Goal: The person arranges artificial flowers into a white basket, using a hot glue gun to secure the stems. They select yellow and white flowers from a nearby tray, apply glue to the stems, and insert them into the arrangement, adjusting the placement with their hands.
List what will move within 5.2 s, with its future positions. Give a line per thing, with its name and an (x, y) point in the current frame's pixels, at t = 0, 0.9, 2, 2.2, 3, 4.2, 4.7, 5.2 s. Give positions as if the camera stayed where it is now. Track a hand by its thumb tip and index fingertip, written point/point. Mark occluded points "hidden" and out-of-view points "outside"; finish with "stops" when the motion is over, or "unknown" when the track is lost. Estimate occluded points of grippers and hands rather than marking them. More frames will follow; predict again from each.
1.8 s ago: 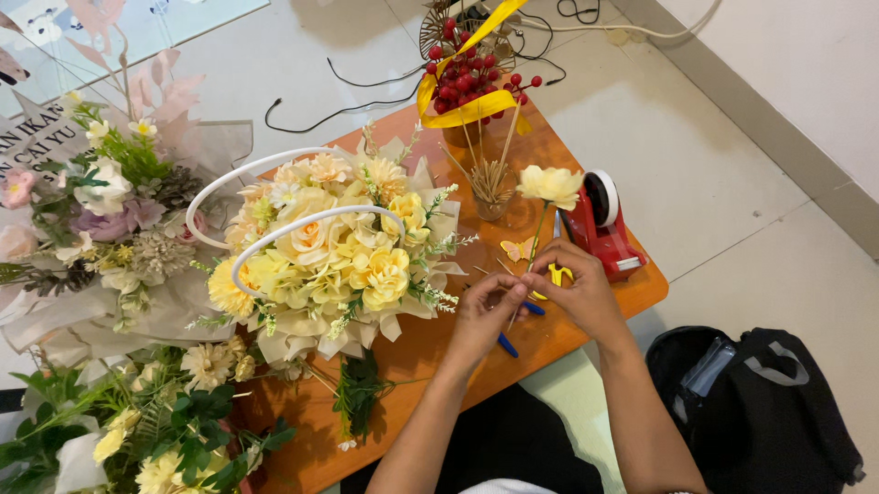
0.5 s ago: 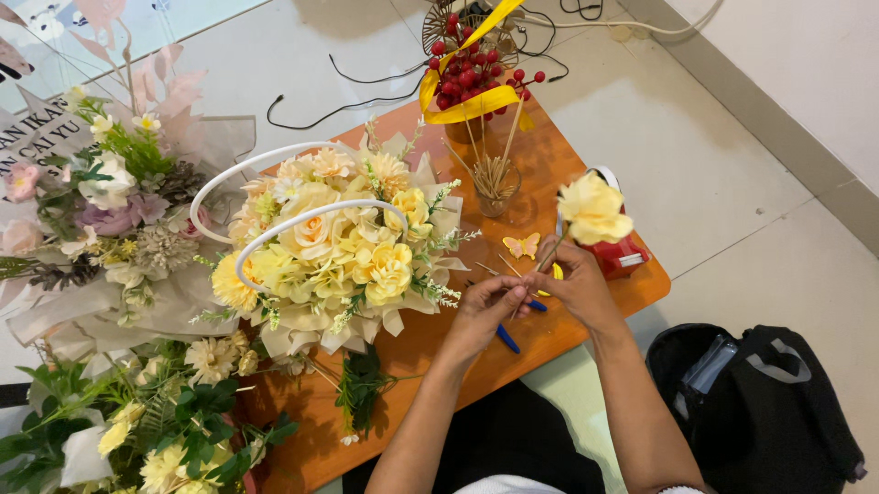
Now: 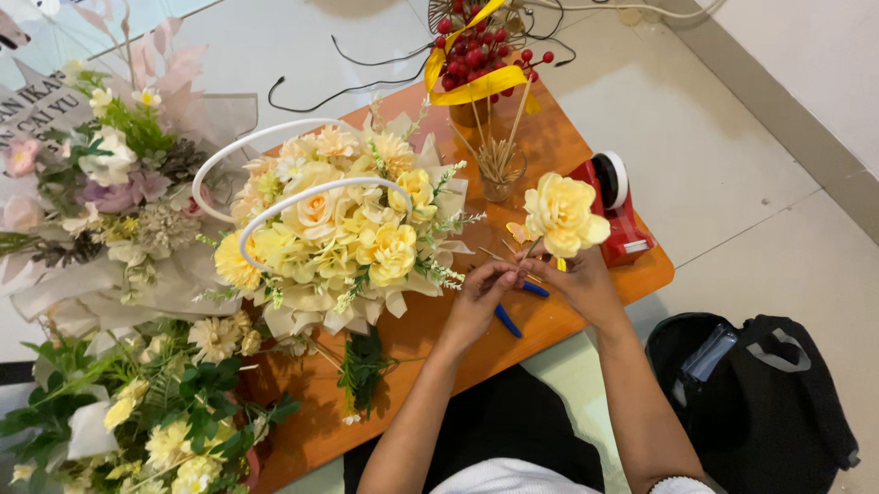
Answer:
peach-yellow peony flower with stem: (564, 215) (548, 310) (388, 364) (360, 352) (360, 314) (358, 284) (362, 284) (368, 273)
left hand: (517, 274)/(523, 270) (311, 359)/(304, 347) (343, 331)/(317, 314) (330, 326)/(313, 317) (318, 319)/(312, 302) (327, 301)/(327, 295) (341, 306)/(338, 293) (331, 295)/(332, 297)
right hand: (518, 269)/(521, 258) (453, 328)/(453, 322) (346, 335)/(326, 323) (314, 345)/(305, 324) (328, 298)/(336, 280) (338, 273)/(353, 260) (342, 282)/(344, 258) (469, 269)/(458, 266)

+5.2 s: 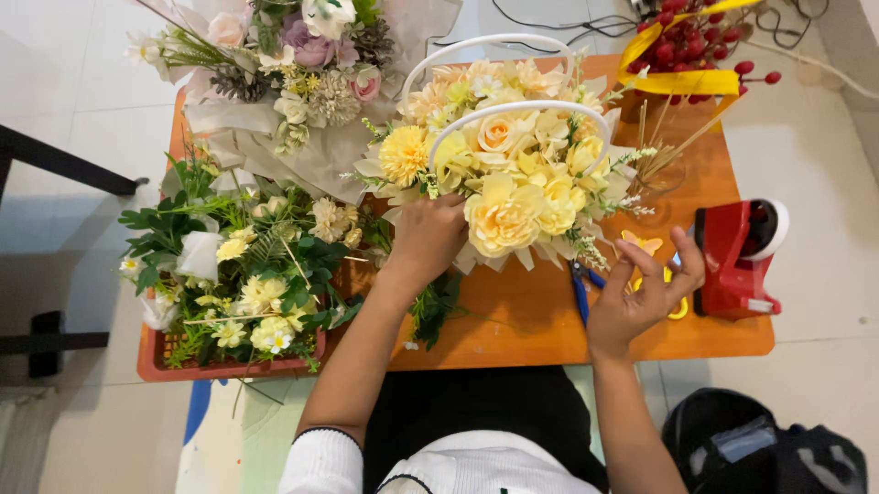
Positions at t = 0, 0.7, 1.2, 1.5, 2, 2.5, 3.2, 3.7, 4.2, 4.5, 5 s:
peach-yellow peony flower with stem: (503, 217) (507, 203) (500, 207) (495, 214) (497, 220) (486, 220) (490, 222) (491, 218) (482, 219) stops
left hand: (457, 223)/(461, 224) (455, 218)/(460, 217) (459, 212)/(460, 211) (469, 212)/(467, 216) (452, 219)/(458, 223) (465, 219)/(476, 205) (466, 224)/(462, 218) (493, 237)/(478, 181) (424, 264)/(411, 226) (172, 315)/(180, 306) (129, 367)/(128, 361)
right hand: (626, 251)/(620, 244) (550, 225)/(568, 205) (530, 240)/(550, 220) (551, 252)/(556, 240) (538, 245)/(551, 229) (541, 243)/(552, 238) (548, 249)/(546, 241) (549, 249)/(554, 246) (555, 252)/(549, 243) (530, 268)/(541, 262) (322, 320)/(309, 318)

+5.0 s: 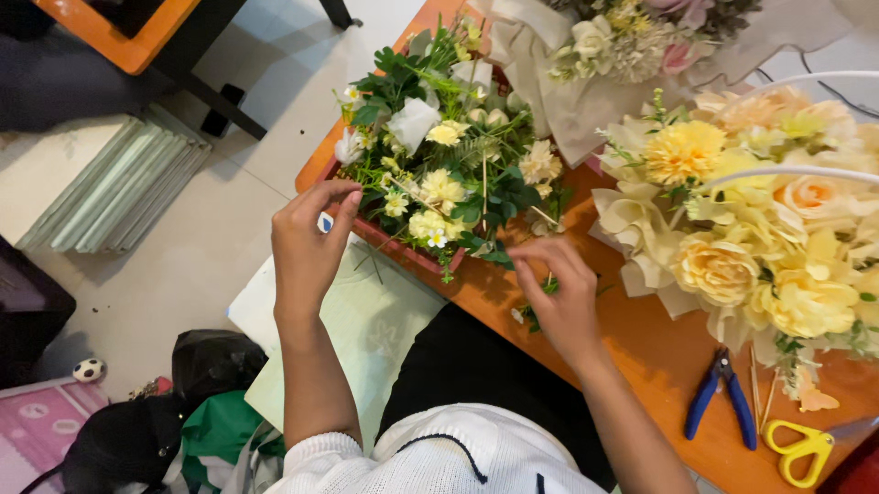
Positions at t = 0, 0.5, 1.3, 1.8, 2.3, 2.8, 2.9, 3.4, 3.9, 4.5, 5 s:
pale yellow-green rose: (439, 189) (439, 189) (431, 176) (409, 158) (376, 149) (392, 164) (388, 166) (362, 169) (373, 170) (391, 163) (428, 176)
cream daisy-like flower with stem: (540, 163) (540, 163) (540, 163) (540, 163) (540, 163) (540, 163) (540, 163) (540, 163) (501, 143) (495, 140) (497, 151)
wooden stick: (398, 185) (398, 185) (380, 172) (352, 167) (328, 166) (343, 176) (342, 176) (324, 182) (334, 177) (347, 174) (378, 176)
left hand: (360, 194)/(361, 188) (375, 178)/(373, 151) (351, 159)/(347, 154) (316, 161)/(312, 158) (289, 164)/(288, 163) (306, 169)/(308, 161) (305, 169)/(309, 162) (307, 175)/(310, 167) (321, 166)/(327, 158) (326, 164)/(330, 157) (360, 164)/(358, 157)
right hand: (514, 260)/(508, 252) (448, 202)/(445, 181) (468, 182)/(458, 181) (479, 215)/(477, 214) (478, 191)/(472, 186) (425, 177)/(429, 150) (418, 187)/(425, 166) (441, 176)/(430, 159) (463, 197)/(489, 148) (521, 169)/(531, 140) (505, 164)/(512, 145)

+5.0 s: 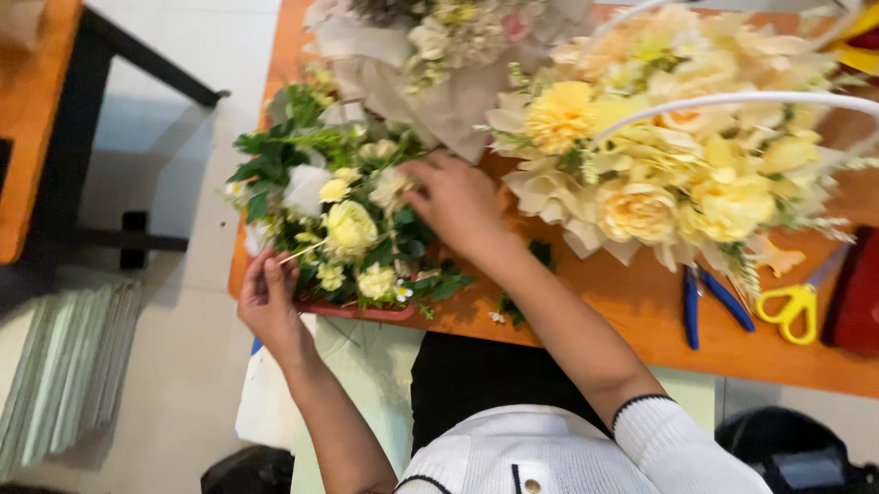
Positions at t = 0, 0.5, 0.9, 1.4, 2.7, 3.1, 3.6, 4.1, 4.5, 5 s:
pale yellow-green rose: (349, 229) (351, 230) (353, 235) (409, 246) (575, 208) (582, 210) (593, 227) (635, 204) (670, 221) (589, 212)
cream daisy-like flower with stem: (393, 188) (418, 186) (406, 189) (423, 189) (451, 182) stops
wooden stick: (301, 252) (301, 255) (314, 264) hidden hidden hidden hidden (594, 261) (599, 264) (571, 285)
left hand: (271, 261)/(267, 252) (271, 260)/(268, 252) (314, 270)/(309, 256) (366, 250)/(372, 249) (511, 232)/(525, 227) (538, 241)/(548, 224) (555, 250)/(564, 239) (583, 281)/(590, 273) (573, 273)/(580, 267) (569, 243)/(577, 232)
right hand: (407, 197)/(403, 175) (435, 178)/(435, 172) (418, 186)/(423, 178) (443, 219)/(432, 205) (557, 238)/(561, 245) (563, 238)/(567, 247) (573, 249)/(585, 260) (612, 250)/(611, 250) (617, 255)/(634, 240) (573, 249)/(576, 242)

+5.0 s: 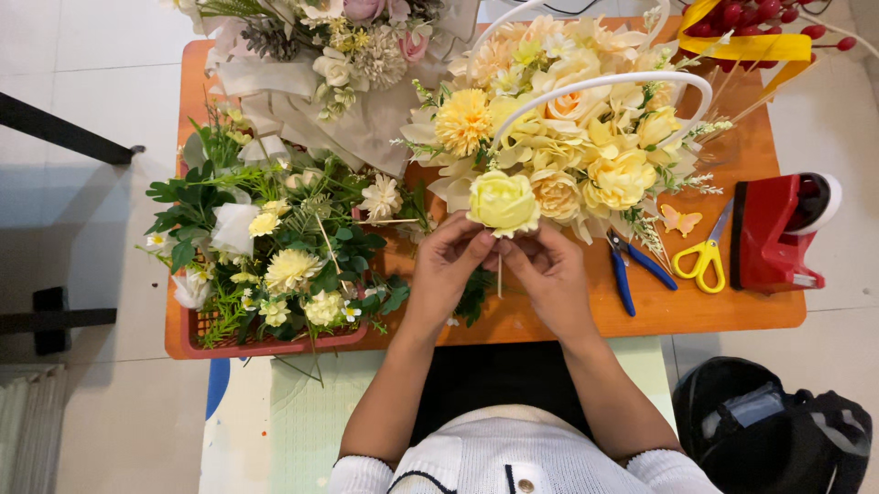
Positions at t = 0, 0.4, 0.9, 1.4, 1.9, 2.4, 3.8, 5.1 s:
pale yellow-green rose: (503, 202) (502, 222) (537, 220) (524, 197) (512, 211) (520, 205) (555, 191) (556, 195)
wooden stick: (500, 272) (505, 272) (552, 279) (601, 287) (826, 179) (763, 127) hidden hidden
thin wooden stick: hidden hidden hidden hidden hidden hidden (647, 217) (578, 231)
left hand: (490, 232)/(496, 222) (501, 239)/(481, 189) (535, 234)/(522, 210) (518, 216)/(497, 191) (507, 231)/(490, 208) (516, 225)/(496, 202) (541, 208)/(526, 187) (554, 219)/(541, 196)
right hand: (497, 239)/(498, 232) (517, 249)/(509, 266) (543, 248)/(531, 267) (619, 270)/(609, 260) (847, 185)/(864, 190) (757, 133)/(764, 113) (654, 222)/(669, 216) (586, 231)/(580, 234)

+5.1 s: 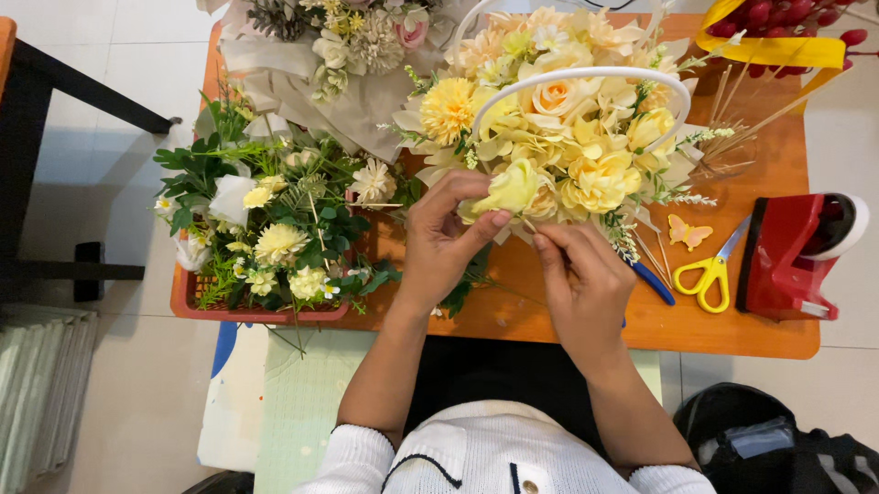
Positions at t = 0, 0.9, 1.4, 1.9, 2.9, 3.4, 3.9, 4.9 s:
pale yellow-green rose: (510, 189) (515, 182) (512, 213) (493, 238) (489, 250) (509, 256) (597, 241) (475, 189)
thin wooden stick: (532, 228) (524, 222) (512, 243) hidden hidden hidden hidden hidden
left hand: (506, 213)/(496, 189) (510, 204)/(497, 202) (509, 230)/(493, 228) (485, 269)/(490, 228) (493, 268)/(481, 256) (447, 200)/(453, 185) (445, 202)/(441, 191) (454, 222)/(456, 207)
right hand: (539, 229)/(533, 231) (532, 227)/(516, 226) (521, 250)/(512, 259) (503, 263)/(495, 256) (492, 268)/(494, 266) (503, 284)/(509, 272) (528, 226)/(536, 221) (473, 184)/(488, 195)

